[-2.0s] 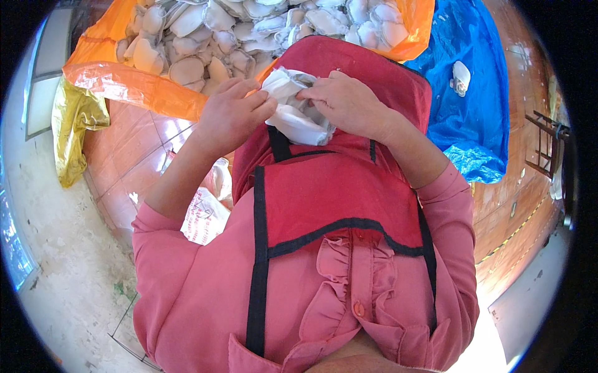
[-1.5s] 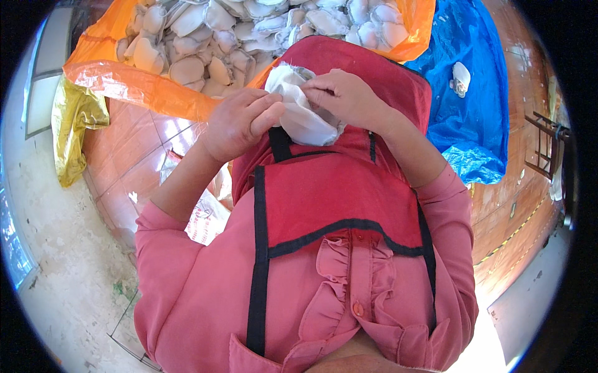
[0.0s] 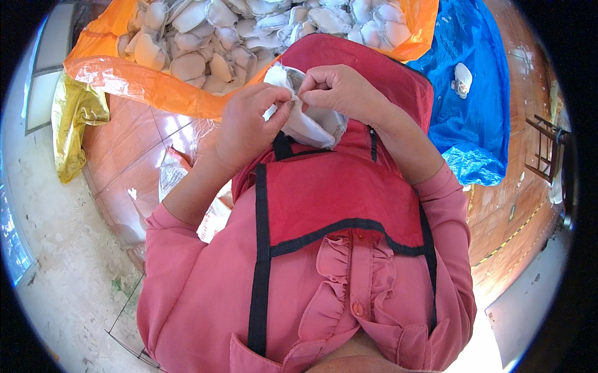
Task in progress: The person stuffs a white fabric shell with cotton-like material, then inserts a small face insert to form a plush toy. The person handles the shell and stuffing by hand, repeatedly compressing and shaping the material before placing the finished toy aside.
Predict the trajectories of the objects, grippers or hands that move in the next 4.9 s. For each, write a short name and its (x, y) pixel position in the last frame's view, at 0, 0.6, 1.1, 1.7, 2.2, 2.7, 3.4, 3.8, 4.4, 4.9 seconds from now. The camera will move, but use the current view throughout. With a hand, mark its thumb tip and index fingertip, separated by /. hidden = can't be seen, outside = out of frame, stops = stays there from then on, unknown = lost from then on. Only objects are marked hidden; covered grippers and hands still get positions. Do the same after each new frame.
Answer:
white and grey plush toy shell: (305, 108) (306, 108) (305, 108) (292, 107) (294, 92) (290, 96) (297, 123) (309, 133) (303, 141) (299, 142)
left hand: (289, 106)/(286, 98) (287, 105)/(285, 98) (276, 112)/(286, 101) (271, 113)/(268, 104) (274, 110)/(273, 88) (296, 112)/(287, 64) (295, 145)/(300, 129) (292, 145)/(321, 112) (285, 147)/(305, 138) (282, 142)/(303, 137)
right hand: (304, 99)/(300, 101) (304, 95)/(303, 97) (305, 94)/(305, 97) (288, 90)/(287, 89) (309, 88)/(312, 71) (305, 106)/(310, 86) (312, 122)/(307, 107) (332, 78)/(319, 79) (319, 114)/(306, 120) (327, 144)/(305, 131)

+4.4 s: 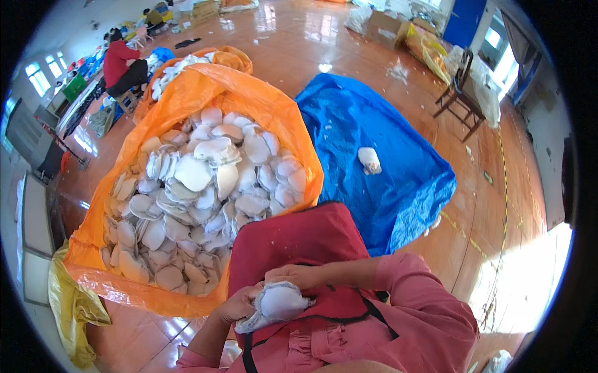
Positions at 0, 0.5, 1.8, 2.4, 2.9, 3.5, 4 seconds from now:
white and grey plush toy shell: (274, 305) (271, 307) (272, 308) (268, 304) (262, 303) (265, 311) (261, 313)
left hand: (265, 314)/(275, 302) (260, 312)/(272, 302) (279, 316)/(269, 299) (274, 307)/(264, 294) (266, 301)/(261, 292) (267, 314)/(257, 303) (266, 318)/(255, 306)
right hand: (272, 284)/(268, 291) (290, 298)/(273, 298) (288, 300)/(274, 296) (276, 296)/(270, 287) (262, 289)/(264, 281) (284, 304)/(262, 293) (273, 309)/(264, 298)

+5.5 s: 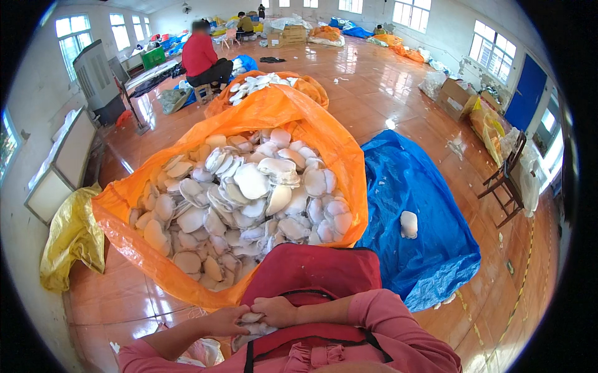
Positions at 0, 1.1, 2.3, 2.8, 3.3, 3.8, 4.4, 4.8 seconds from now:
white and grey plush toy shell: (254, 325) (263, 328) (262, 330) (263, 332) (265, 328) (268, 321) (275, 288) (277, 287)
left hand: (249, 331)/(248, 317) (254, 339)/(253, 321) (251, 346)/(253, 328) (258, 349)/(263, 326) (256, 338)/(259, 319) (259, 334)/(258, 318) (269, 291)/(266, 273) (272, 286)/(266, 275)
right hand: (260, 319)/(258, 313) (285, 333)/(261, 319) (282, 336)/(258, 321) (283, 333)/(263, 321) (283, 332)/(263, 317) (276, 329)/(268, 317) (285, 293)/(279, 277) (283, 293)/(279, 273)

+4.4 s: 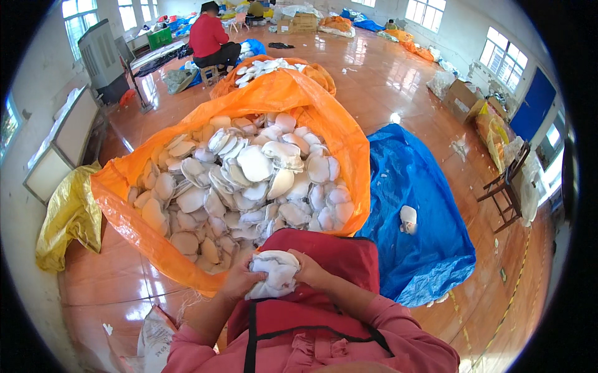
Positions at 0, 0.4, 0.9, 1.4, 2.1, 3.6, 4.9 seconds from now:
white and grey plush toy shell: (274, 273) (276, 272) (274, 277) (276, 281) (264, 285) (278, 291) (288, 289)
left hand: (268, 276)/(265, 258) (271, 271)/(265, 260) (269, 271)/(261, 260) (263, 277)/(264, 268) (253, 268)/(256, 271) (271, 302)/(268, 290) (295, 307)/(296, 301)
right hand: (284, 279)/(279, 262) (282, 278)/(279, 258) (284, 275)/(277, 264) (277, 278)/(275, 270) (270, 278)/(276, 272) (285, 292)/(282, 281) (288, 283)/(300, 295)

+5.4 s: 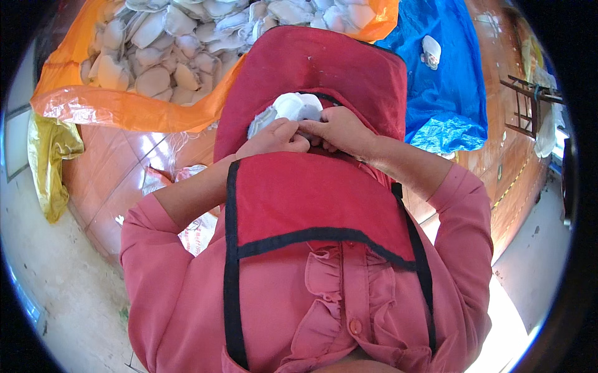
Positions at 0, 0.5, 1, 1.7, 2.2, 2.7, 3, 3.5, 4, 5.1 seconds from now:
white and grey plush toy shell: (288, 113) (292, 105) (268, 97) (271, 98) (270, 95) (271, 96) (274, 97) (273, 106) (271, 120) (267, 125)
left hand: (294, 154)/(289, 150) (296, 137)/(309, 103) (276, 112)/(279, 85) (275, 111)/(262, 77) (278, 107)/(264, 78) (289, 109)/(279, 80) (291, 122)/(293, 85) (275, 102)/(259, 74) (262, 96)/(250, 103) (262, 119)/(243, 114)
right hand: (299, 126)/(311, 138) (297, 127)/(294, 128) (285, 119)/(294, 123) (291, 109)/(296, 104) (281, 109)/(283, 95) (289, 96)/(278, 98) (292, 96)/(284, 103) (288, 108)/(275, 102) (274, 120)/(272, 115) (274, 121)/(268, 106)

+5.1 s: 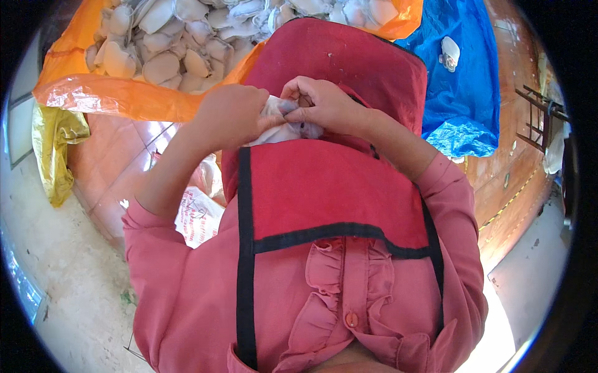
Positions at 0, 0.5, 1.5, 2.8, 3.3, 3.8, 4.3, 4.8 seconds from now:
white and grey plush toy shell: (280, 123) (270, 124) (275, 121) (284, 119) (291, 112) (293, 109) (298, 96) (287, 95)
left hand: (276, 117)/(256, 109) (261, 121)/(255, 119) (265, 108)/(254, 109) (269, 110)/(263, 106) (295, 121)/(308, 74) (297, 126)/(304, 86) (301, 110)/(296, 75) (305, 105)/(280, 81)
right hand: (288, 120)/(282, 103) (293, 126)/(290, 112) (294, 115)/(296, 108) (297, 106)/(304, 114) (295, 91)/(294, 102) (306, 94)/(307, 105) (315, 68)/(313, 77) (293, 68)/(298, 72)

